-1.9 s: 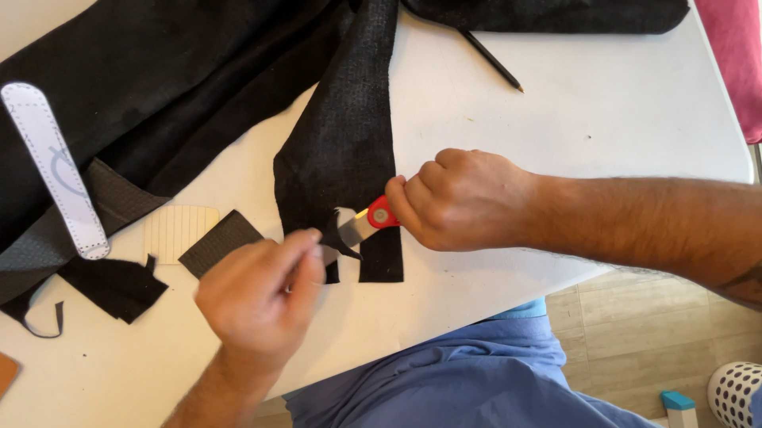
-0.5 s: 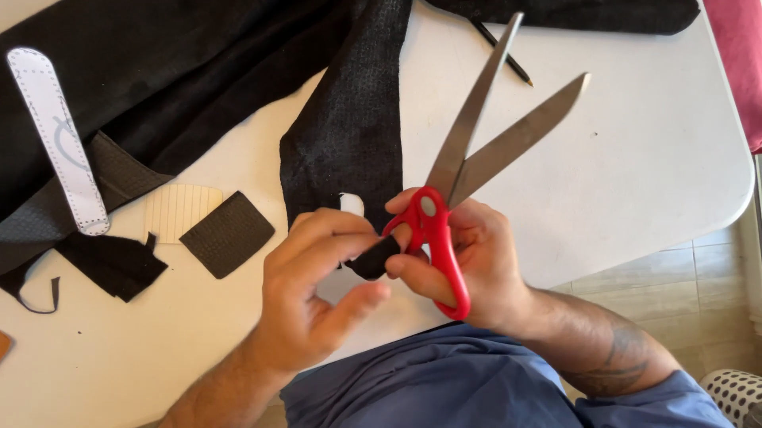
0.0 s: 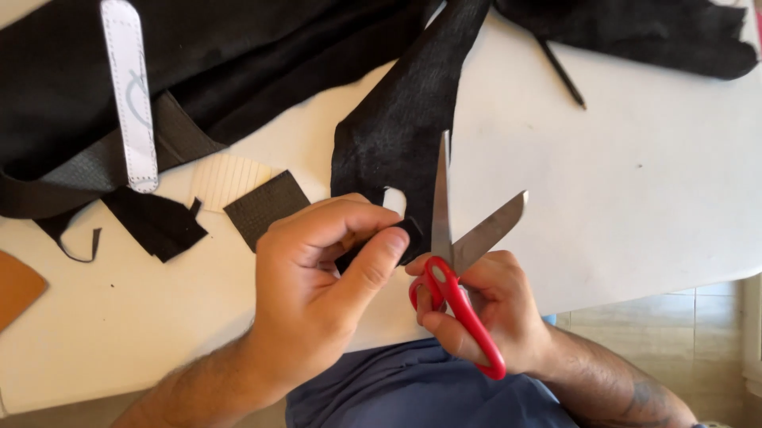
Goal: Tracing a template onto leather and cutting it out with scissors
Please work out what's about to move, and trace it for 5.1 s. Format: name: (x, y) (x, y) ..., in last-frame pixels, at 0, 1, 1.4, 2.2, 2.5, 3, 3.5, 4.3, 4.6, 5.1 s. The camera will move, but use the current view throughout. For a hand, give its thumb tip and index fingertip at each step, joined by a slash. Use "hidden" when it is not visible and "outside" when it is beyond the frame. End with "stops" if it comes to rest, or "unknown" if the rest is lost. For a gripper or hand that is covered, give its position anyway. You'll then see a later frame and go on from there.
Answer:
red-handled scissors: (450, 264) (545, 264) (537, 261) (524, 264) (534, 275) (524, 273) (516, 272) (542, 253) (538, 254) (509, 261)
small black leather strip: (387, 243) (597, 246) (584, 241) (567, 236) (547, 239) (535, 244) (530, 242) (590, 217) (541, 208) (503, 213)
left hand: (403, 232)/(408, 239) (634, 230)/(605, 254) (619, 222)/(592, 247) (608, 216)/(579, 244) (591, 224)/(569, 247) (575, 237)/(561, 254) (564, 233)/(557, 251) (604, 231)/(562, 231) (582, 253)/(559, 195) (552, 210)/(533, 224)
right hand: (425, 314)/(419, 291) (527, 303)/(534, 301) (518, 302)/(528, 298) (507, 294)/(510, 281) (522, 310)/(514, 284) (513, 305)/(519, 297) (509, 302)/(503, 279) (523, 286)/(514, 268) (520, 286)/(526, 297) (497, 301)/(490, 278)

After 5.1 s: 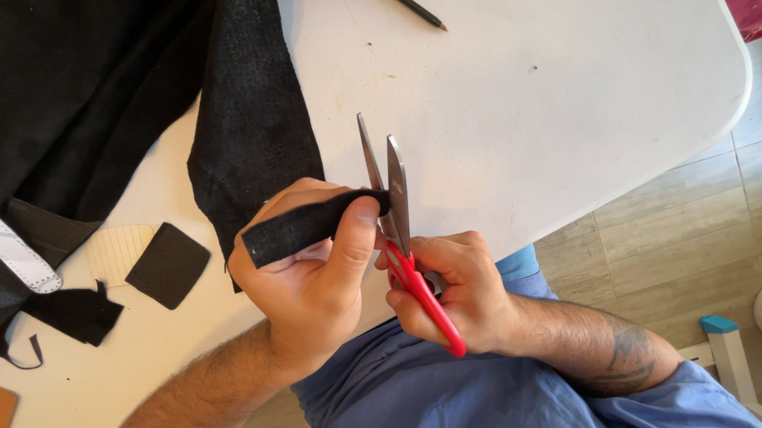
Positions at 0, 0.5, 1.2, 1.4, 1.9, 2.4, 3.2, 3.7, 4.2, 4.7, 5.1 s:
red-handled scissors: (399, 244) (401, 239) (406, 239) (411, 244) (420, 258) (457, 249) (490, 196) (507, 180) (428, 261) (419, 268) (420, 262)
small black leather strip: (312, 224) (305, 233) (294, 227) (297, 233) (307, 242) (301, 227) (395, 272) (432, 229) (391, 232) (387, 236) (388, 238)
left hand: (364, 200)/(362, 216) (365, 200)/(369, 227) (363, 198)/(362, 223) (370, 205)/(362, 226) (379, 227)/(369, 236) (370, 237)/(361, 251) (425, 314)/(403, 294) (423, 237)/(405, 258) (383, 230)/(376, 244) (379, 228)/(365, 263) (378, 226)/(365, 260)
right hand: (396, 291)/(383, 269) (396, 286)/(389, 261) (411, 276)/(397, 254) (416, 281)/(401, 258) (425, 287)/(415, 266) (445, 273)/(440, 264) (422, 278)/(415, 207) (431, 246)/(437, 194) (409, 312)/(423, 306) (401, 315)/(415, 302) (402, 306)/(419, 298)

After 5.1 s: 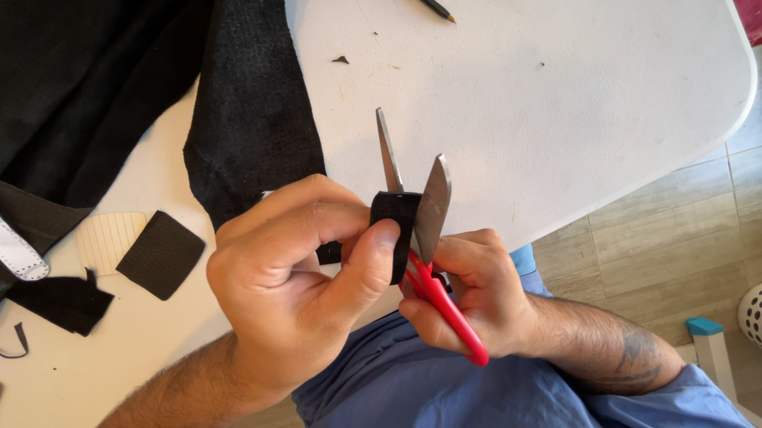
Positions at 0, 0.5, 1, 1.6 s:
red-handled scissors: (423, 256) (423, 259) (423, 264) (426, 277)
small black leather strip: (396, 229) (397, 233) (388, 236) (383, 251)
left hand: (387, 216)/(371, 251) (388, 218)/(372, 256) (386, 223)/(362, 262) (383, 243)/(367, 275)
right hand: (404, 300)/(421, 293) (407, 294)/(423, 291) (418, 293)/(408, 276) (419, 303)/(411, 279)

